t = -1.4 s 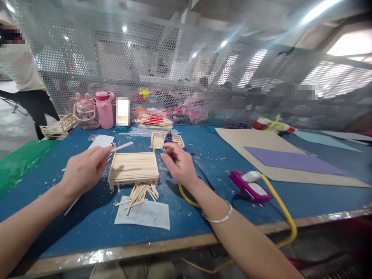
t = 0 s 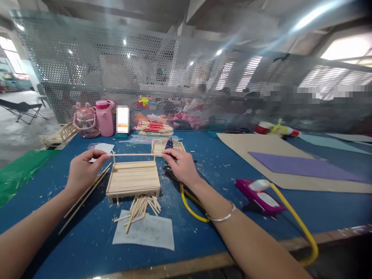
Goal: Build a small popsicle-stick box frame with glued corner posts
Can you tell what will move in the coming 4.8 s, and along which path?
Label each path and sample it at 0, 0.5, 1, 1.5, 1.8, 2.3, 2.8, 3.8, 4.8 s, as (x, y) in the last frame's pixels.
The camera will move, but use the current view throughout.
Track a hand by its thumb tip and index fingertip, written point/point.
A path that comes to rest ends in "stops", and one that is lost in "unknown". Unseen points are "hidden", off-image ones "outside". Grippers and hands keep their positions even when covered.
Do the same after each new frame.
long thin wooden stick: (137, 155) (135, 151) (133, 151) (139, 147) (177, 146) (136, 162) (149, 146) (149, 151) (148, 151)
left hand: (108, 154)/(106, 155) (106, 151)/(107, 149) (106, 152)/(107, 150) (109, 153)/(110, 152) (127, 174)/(130, 173) (115, 162)/(118, 161) (107, 153)/(109, 146) (113, 162)/(115, 151) (116, 164)/(114, 149)
right hand: (163, 154)/(161, 155) (160, 151)/(158, 152) (159, 151)/(156, 152) (166, 145)/(164, 142) (165, 153)/(158, 159) (151, 165)/(149, 164) (164, 149)/(159, 149) (160, 151)/(155, 151) (159, 151)/(155, 152)

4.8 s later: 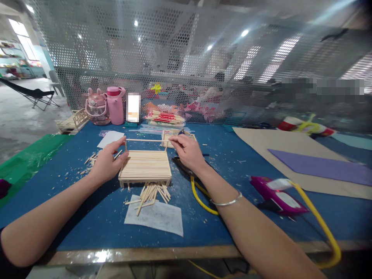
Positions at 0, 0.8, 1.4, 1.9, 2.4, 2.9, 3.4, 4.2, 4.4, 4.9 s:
long thin wooden stick: (160, 141) (161, 145) (156, 147) (149, 152) (172, 174) (190, 181) (149, 140) (155, 145) stops
blue-handled cutting pliers: hidden hidden (201, 167) (189, 158) (181, 141) (205, 145) (169, 153) (168, 156) stops
left hand: (128, 152)/(126, 137) (152, 149)/(154, 133) (153, 150)/(152, 153) (144, 155)/(146, 154) (170, 172)/(170, 182) (191, 176)/(192, 190) (148, 144)/(149, 154) (154, 149)/(155, 161) (155, 150)/(155, 163) (156, 151)/(156, 165)
right hand: (171, 142)/(167, 142) (172, 146)/(164, 144) (199, 139)/(198, 133) (198, 163)/(196, 165) (194, 145)/(198, 154) (192, 177)/(173, 151) (180, 169)/(166, 144) (177, 170)/(165, 146) (177, 171)/(163, 148) (172, 169)/(162, 154)

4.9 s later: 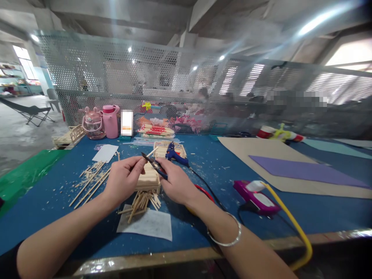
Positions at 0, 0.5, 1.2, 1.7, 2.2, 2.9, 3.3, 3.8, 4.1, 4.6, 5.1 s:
long thin wooden stick: (144, 157) (147, 156) (140, 163) (149, 161) (146, 147) (137, 151) (137, 152) stops
blue-handled cutting pliers: (156, 166) (158, 162) (188, 174) (196, 176) stops
left hand: (144, 161)/(144, 173) (146, 160)/(145, 173) (133, 169)/(144, 155) (145, 166)/(152, 147) (110, 144)/(113, 144) (120, 152)/(121, 150) (119, 150)/(120, 149) (120, 152)/(120, 150) (120, 152)/(120, 150) (120, 153)/(121, 150) (117, 155)/(119, 147)
right hand: (160, 176)/(151, 163) (161, 169)/(155, 159) (184, 179)/(194, 180) (153, 164)/(149, 167) (166, 148)/(163, 150) (158, 150)/(155, 151) stops

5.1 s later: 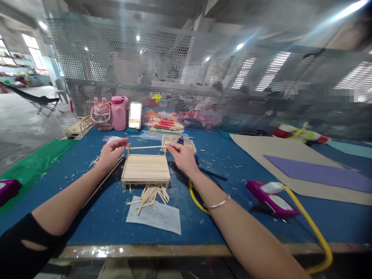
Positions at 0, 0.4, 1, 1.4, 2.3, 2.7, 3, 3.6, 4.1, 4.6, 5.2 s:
left hand: (126, 147)/(128, 139) (129, 148)/(129, 150) (129, 142)/(128, 143) (129, 145)/(128, 144) (128, 145)/(128, 143) (129, 145)/(129, 143) (129, 146)/(129, 144) (130, 145)/(129, 144) (130, 144)/(129, 144) (129, 143)/(125, 130) (155, 174)/(161, 173)
right hand: (167, 147)/(163, 145) (167, 147)/(164, 145) (167, 147)/(163, 145) (168, 147)/(164, 144) (169, 147)/(165, 144) (170, 147)/(166, 144) (169, 147)/(166, 145) (169, 147)/(166, 145) (169, 147)/(166, 146) (171, 145)/(167, 145) (171, 151)/(168, 151)

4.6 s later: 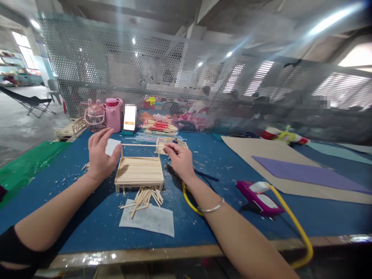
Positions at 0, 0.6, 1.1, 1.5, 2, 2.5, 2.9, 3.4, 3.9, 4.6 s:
long thin wooden stick: (143, 145) (139, 153) (135, 156) hidden hidden hidden hidden hidden hidden (141, 156)
blue-handled cutting pliers: (201, 174) (201, 174) (201, 174) (201, 174) (193, 177) (160, 144) (172, 141) (190, 137) (165, 155) (156, 163)
left hand: (122, 146)/(119, 133) (148, 176)/(154, 175) (126, 154)/(135, 153) (119, 158)/(124, 170) (142, 169)/(139, 171) (146, 161)/(146, 148) (157, 154)/(161, 144) (145, 158)/(147, 146) (138, 157)/(141, 152) (142, 160)/(144, 168)
right hand: (165, 147)/(161, 148) (164, 153)/(161, 153) (157, 157)/(155, 158) (186, 180)/(190, 180) (197, 186)/(199, 190) (175, 155)/(181, 164) (167, 181)/(154, 141) (176, 160)/(173, 133) (170, 170)/(162, 145) (165, 178)/(155, 148)

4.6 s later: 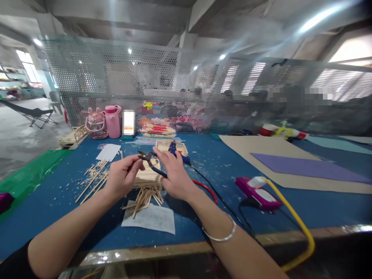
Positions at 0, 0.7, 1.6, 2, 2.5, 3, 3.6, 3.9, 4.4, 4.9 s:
blue-handled cutting pliers: (154, 164) (154, 165) (154, 165) (154, 164) (157, 162) (153, 163) (154, 165) (155, 167) (156, 162) (186, 161)
right hand: (163, 177)/(152, 149) (163, 177)/(151, 147) (164, 178)/(151, 155) (163, 172)/(155, 152) (162, 178)/(145, 161) (161, 179)/(147, 152) (162, 179)/(145, 164) (163, 189)/(146, 179) (164, 177)/(150, 154) (182, 167)/(182, 155)

